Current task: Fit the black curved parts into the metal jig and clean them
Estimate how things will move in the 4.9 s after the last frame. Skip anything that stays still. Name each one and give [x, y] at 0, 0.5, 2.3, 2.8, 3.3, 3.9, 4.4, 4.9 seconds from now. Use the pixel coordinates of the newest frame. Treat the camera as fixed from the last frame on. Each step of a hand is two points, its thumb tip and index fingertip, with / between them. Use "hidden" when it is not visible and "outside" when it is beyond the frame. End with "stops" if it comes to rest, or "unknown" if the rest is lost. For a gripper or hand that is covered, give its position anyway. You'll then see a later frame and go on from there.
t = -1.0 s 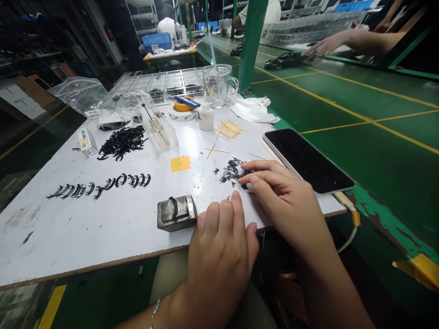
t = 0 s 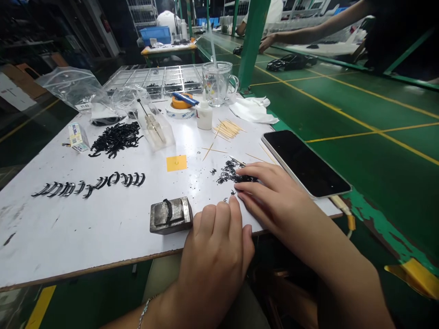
tiny thin black curved part: [233, 193] [233, 200] hidden hidden hidden outside outside outside
left hand: [244, 223]/[237, 199] [242, 230]/[237, 209] [234, 235]/[231, 210] unknown
right hand: [245, 196]/[237, 190] [245, 202]/[235, 195] [250, 200]/[238, 196] [243, 202]/[237, 185] [241, 256]/[233, 233] [232, 317]/outside [231, 328]/outside [226, 322]/outside

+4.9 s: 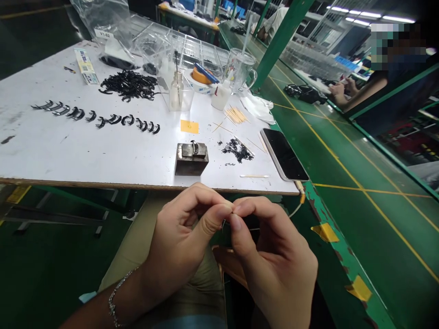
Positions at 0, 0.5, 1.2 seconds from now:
left hand: [229, 204]/[233, 214] [226, 208]/[229, 214] [216, 205]/[221, 207]

